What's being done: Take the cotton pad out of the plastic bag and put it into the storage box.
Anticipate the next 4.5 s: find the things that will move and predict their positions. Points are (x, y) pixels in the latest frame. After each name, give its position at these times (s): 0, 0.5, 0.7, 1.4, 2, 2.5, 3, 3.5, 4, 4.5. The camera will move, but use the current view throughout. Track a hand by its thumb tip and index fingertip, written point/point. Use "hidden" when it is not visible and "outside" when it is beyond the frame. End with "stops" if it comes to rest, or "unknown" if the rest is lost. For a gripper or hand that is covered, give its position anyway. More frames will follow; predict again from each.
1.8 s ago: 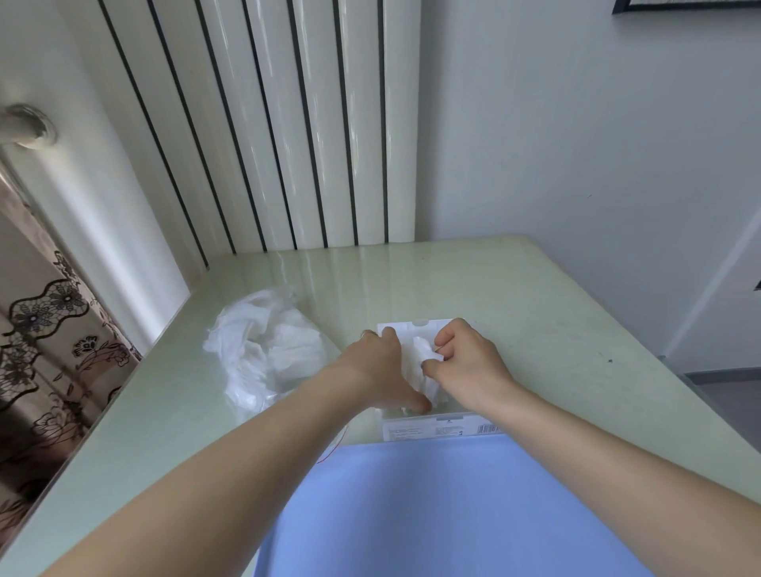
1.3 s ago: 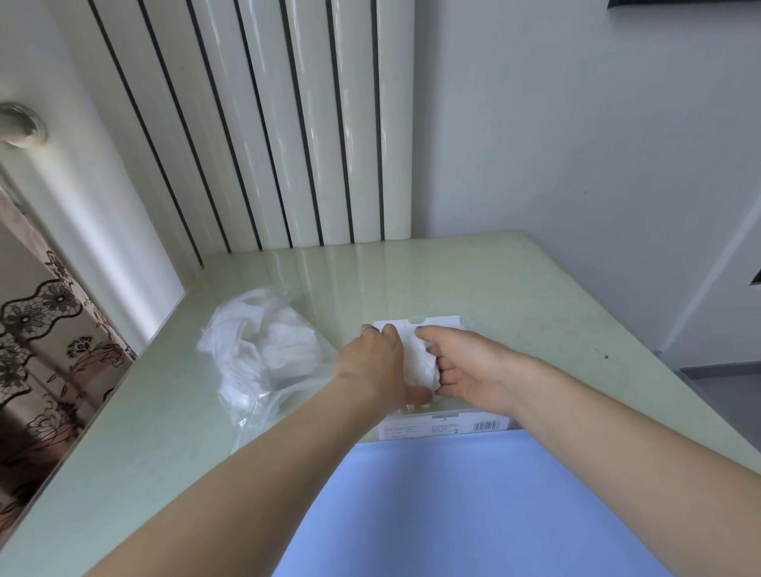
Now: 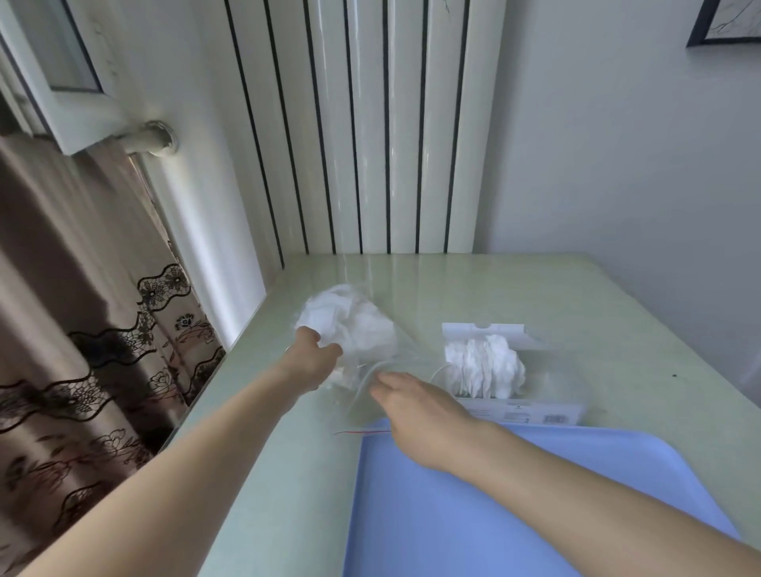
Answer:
clear plastic zip bag: (359, 355) (350, 345) (350, 344) (362, 340) (356, 326) stops
bunch of white cotton pads: hidden hidden hidden (398, 371) (482, 340) (482, 335) (471, 339) (466, 337) (471, 333) (480, 332)
left hand: (336, 348)/(317, 336) (342, 366)/(326, 338) (341, 380)/(328, 344) (351, 355)/(341, 315) (458, 339)/(457, 330) (473, 341)/(466, 321) (451, 342)/(445, 316) (461, 340)/(445, 320) (462, 338)/(452, 306) (464, 334)/(463, 320)
right hand: (407, 412)/(380, 399) (386, 377)/(352, 323) (382, 347)/(356, 312) (405, 373)/(406, 367) (493, 336)/(468, 328) (496, 351)/(487, 320) (495, 338)/(482, 333) (497, 327)/(483, 327) (498, 321)/(496, 316) (509, 323)/(506, 324)

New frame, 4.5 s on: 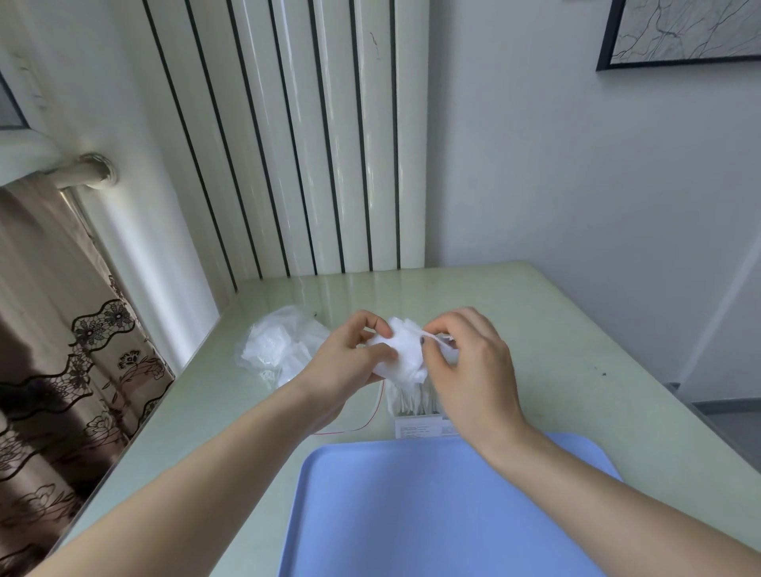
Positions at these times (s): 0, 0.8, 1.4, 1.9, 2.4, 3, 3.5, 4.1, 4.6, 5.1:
clear plastic zip bag: (287, 349) (287, 349) (287, 349) (287, 349) (287, 349) (287, 349) (287, 349) (299, 368) stops
bunch of white cotton pads: (407, 351) (431, 339) (480, 355) (451, 378) (447, 379) (456, 377) stops
bunch of white cotton pads: hidden hidden hidden hidden hidden hidden hidden hidden (310, 380) (328, 405)
left hand: (392, 354)/(392, 340) (415, 332)/(410, 325) (427, 400)/(418, 333) (408, 386)/(399, 359) (434, 402)/(416, 347) (461, 386)/(445, 342) (385, 344)/(356, 298) (280, 377)/(286, 398) (292, 382)/(303, 406) (295, 374)/(293, 400)
right hand: (431, 340)/(428, 341) (444, 331)/(454, 310) (480, 346)/(487, 329) (448, 368)/(457, 357) (449, 366)/(446, 364) (448, 342)/(436, 354) (453, 335)/(462, 323) (328, 406)/(317, 406) (308, 391)/(310, 376) (343, 407)/(334, 403)

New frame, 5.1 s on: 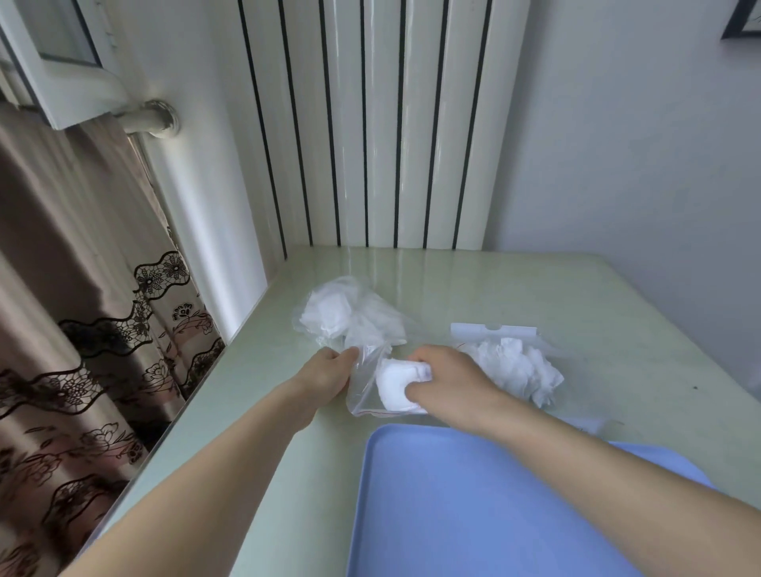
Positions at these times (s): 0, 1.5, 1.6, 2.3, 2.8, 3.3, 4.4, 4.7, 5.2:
bunch of white cotton pads: (401, 384) (572, 352) (570, 354) (540, 370) (538, 359) (537, 369) (558, 379) stops
left hand: (360, 346)/(353, 373) (546, 382)/(553, 366) (540, 379)/(542, 364) (527, 388)/(520, 353) (552, 379)/(520, 344) (540, 373)/(522, 338) (338, 336)/(339, 346) (351, 346)/(348, 362) (355, 350)/(351, 360)
right hand: (416, 388)/(408, 383) (581, 347)/(588, 328) (584, 349)/(587, 329) (550, 371)/(547, 358) (544, 345)/(527, 355) (535, 330)/(518, 348) (400, 386)/(388, 375) (376, 363)/(365, 316) (383, 357)/(377, 346)

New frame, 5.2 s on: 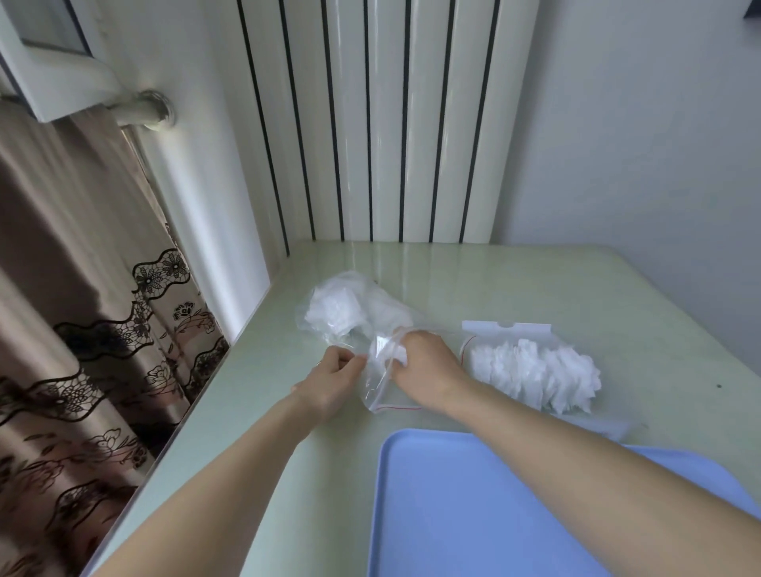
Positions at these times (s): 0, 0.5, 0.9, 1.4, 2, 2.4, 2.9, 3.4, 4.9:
bunch of white cotton pads: (394, 350) (507, 351) (539, 342) (535, 346) (633, 327) (616, 346) (586, 359) (558, 371) (561, 375)
left hand: (365, 352)/(361, 361) (474, 316)/(470, 322) (472, 336)/(475, 335) (514, 313)/(521, 324) (594, 340)/(590, 299) (596, 395)/(585, 373) (558, 388)/(551, 368) (561, 392)/(555, 360) (495, 355)/(511, 319)
right hand: (395, 358)/(388, 347) (522, 351)/(509, 345) (568, 340)/(548, 326) (546, 340)/(528, 332) (651, 324)/(637, 324) (635, 341)/(638, 346) (598, 348)/(590, 324) (584, 374)/(580, 347) (585, 375)/(579, 372)

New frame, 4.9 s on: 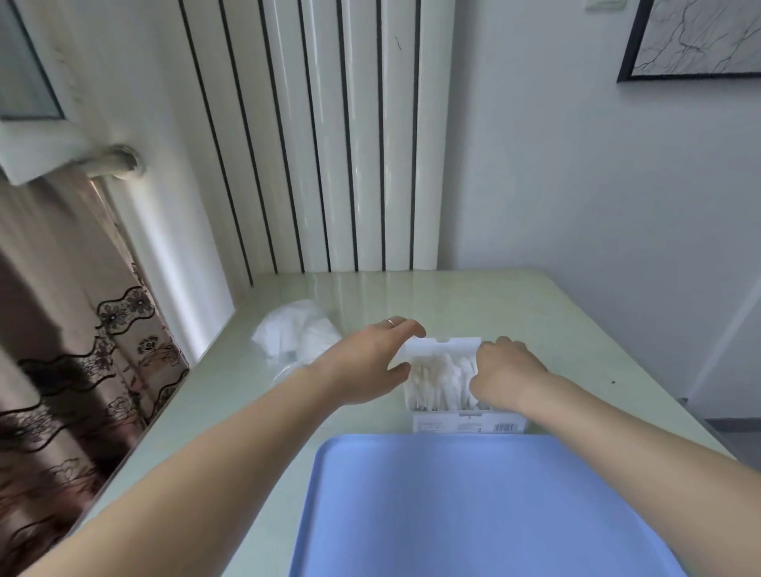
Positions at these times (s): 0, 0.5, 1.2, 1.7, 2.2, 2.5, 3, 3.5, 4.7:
clear plastic zip bag: (298, 341) (298, 341) (309, 359) (311, 362) (312, 356) (311, 348) stops
bunch of white cotton pads: (474, 378) (504, 382) (504, 382) (504, 382) (504, 382) hidden hidden hidden hidden
bunch of white cotton pads: hidden hidden hidden hidden (356, 389) (394, 360) (414, 351) (425, 352) (490, 340)
left hand: (408, 361)/(423, 331) (273, 352)/(263, 370) (295, 353)/(285, 386) (302, 360)/(283, 381) (299, 346)/(278, 356) (384, 312)/(381, 316) (391, 336)/(413, 317) (388, 343)/(413, 336) (487, 329)/(487, 308)
right hand: (485, 375)/(484, 374) (344, 421)/(322, 420) (319, 366)/(313, 325) (319, 367)/(323, 354) (344, 390)/(360, 378) (395, 363)/(385, 348) (433, 351)/(443, 346) (456, 340)/(454, 335) (502, 332)/(492, 334)

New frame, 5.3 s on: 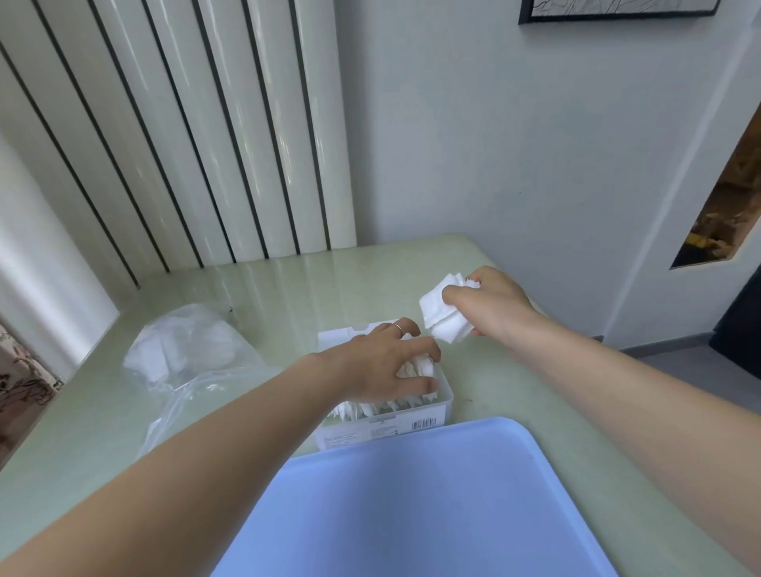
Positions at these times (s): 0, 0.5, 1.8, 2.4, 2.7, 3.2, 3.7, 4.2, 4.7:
bunch of white cotton pads: (447, 308) (424, 330) (421, 363) stops
left hand: (436, 381)/(438, 361) (410, 385)/(400, 372) (431, 387)/(397, 346) (426, 372)/(399, 338) (425, 373)/(399, 341) (360, 336)/(355, 276) (139, 390)/(125, 407) (156, 370)/(140, 340) (161, 382)/(158, 347)
right hand: (451, 292)/(461, 297) (423, 318)/(438, 303) (436, 365)/(406, 343) (426, 368)/(412, 366) (418, 354)/(406, 352) (398, 333)/(374, 333) (232, 442)/(221, 445) (206, 372)/(210, 352) (187, 354)/(187, 340)

